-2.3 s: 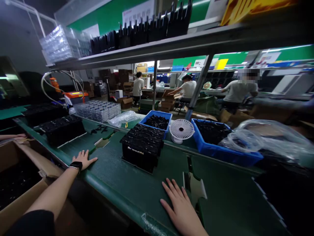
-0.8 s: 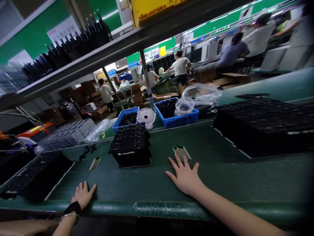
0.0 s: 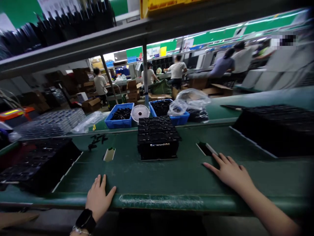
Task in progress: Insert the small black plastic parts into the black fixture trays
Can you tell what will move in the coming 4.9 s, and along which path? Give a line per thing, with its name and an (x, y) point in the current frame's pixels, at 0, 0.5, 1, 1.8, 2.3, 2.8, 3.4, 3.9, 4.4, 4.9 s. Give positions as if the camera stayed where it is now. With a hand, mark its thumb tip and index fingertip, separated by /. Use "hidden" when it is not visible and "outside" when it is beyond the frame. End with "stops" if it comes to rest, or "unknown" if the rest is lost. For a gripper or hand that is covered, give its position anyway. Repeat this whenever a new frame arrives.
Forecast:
stack of black fixture trays: (42, 164) (73, 165) (89, 159) (94, 163) (94, 163) (103, 162) (112, 161) (136, 162) (147, 163) (153, 164)
stack of black fixture trays: (158, 137) (187, 138) (205, 136) (224, 131) stops
green conveyor pallet: (159, 165) (187, 167) (203, 168) (205, 150) stops
green conveyor pallet: (61, 174) (91, 171) (109, 169) (118, 167) stops
left hand: (114, 187)/(105, 175) (142, 193)/(135, 180) (171, 201)/(160, 181) (134, 213)/(136, 191) (133, 211)/(138, 195) (91, 189)/(75, 176) (99, 183)/(90, 168) (121, 184)/(110, 166) (112, 172)/(112, 160) (126, 140)/(123, 133)
right hand: (207, 163)/(213, 153) (247, 165)/(259, 158) (227, 181)/(233, 172) (149, 187)/(147, 175) (156, 188)/(156, 176) (136, 158)/(136, 144) (126, 150)/(125, 142) unknown

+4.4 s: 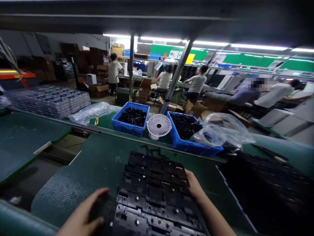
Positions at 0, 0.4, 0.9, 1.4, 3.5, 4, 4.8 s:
stack of black fixture trays: (147, 194) (153, 174) stops
left hand: (103, 213)/(107, 186) (132, 154)/(129, 142) (128, 157)/(133, 146) (130, 159)/(133, 146) (132, 161)/(131, 143) (133, 162)/(132, 144) (131, 159)/(133, 146)

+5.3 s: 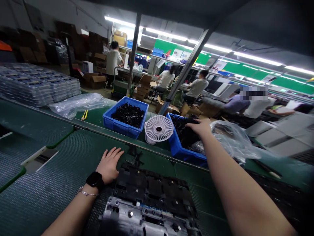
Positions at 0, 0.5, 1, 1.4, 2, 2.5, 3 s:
handful of small black plastic parts: hidden (189, 135) (161, 135) (132, 154) (136, 154) stops
right hand: (186, 124)/(193, 121) (184, 127)/(190, 122) (159, 144)/(157, 135) (138, 163)/(131, 149) (156, 169)/(150, 156) (216, 146)/(215, 146) unknown

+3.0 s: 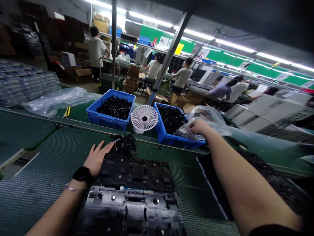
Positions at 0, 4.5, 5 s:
left hand: (110, 158)/(114, 142) (131, 144)/(125, 144) (121, 136)/(121, 139)

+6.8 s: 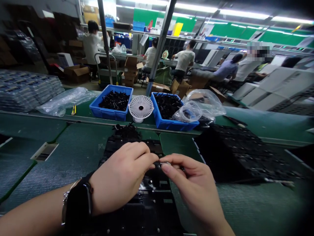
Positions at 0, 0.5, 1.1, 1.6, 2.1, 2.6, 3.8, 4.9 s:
small black plastic part: (158, 164) (159, 149) (157, 141) (155, 143) (150, 141) (147, 142) hidden hidden
left hand: (151, 165)/(159, 163) (158, 147)/(159, 150) (155, 143)/(155, 144) (154, 142)/(154, 144) (142, 141)/(147, 144) (139, 145)/(144, 144) (114, 131)/(114, 130) (104, 139)/(105, 134)
right hand: (162, 164)/(160, 160) (164, 153)/(161, 148) (163, 144)/(161, 143) (159, 145)/(155, 144) (157, 145)/(152, 146) (155, 146)/(149, 146) (144, 149)/(144, 146) (180, 165)/(178, 163)

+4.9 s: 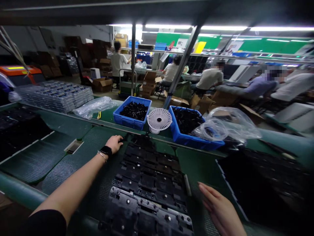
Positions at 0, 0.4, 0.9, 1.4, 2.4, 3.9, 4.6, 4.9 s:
small black plastic part: (123, 140) (120, 128) (184, 180) (190, 191) (180, 170) (169, 166) hidden hidden
left hand: (123, 144)/(123, 140) (120, 128)/(123, 125) (180, 178)/(188, 182) (187, 190)/(195, 194) (179, 166)/(180, 168) (163, 164)/(165, 165) (123, 139)/(120, 138) (121, 142)/(119, 139)
right hand: (200, 185)/(198, 184) (204, 196)/(202, 192) (202, 192)/(198, 189) (195, 194)/(191, 191) (196, 179)/(192, 172) (178, 171)/(175, 171) (197, 177)/(200, 173) (198, 180)/(200, 179)

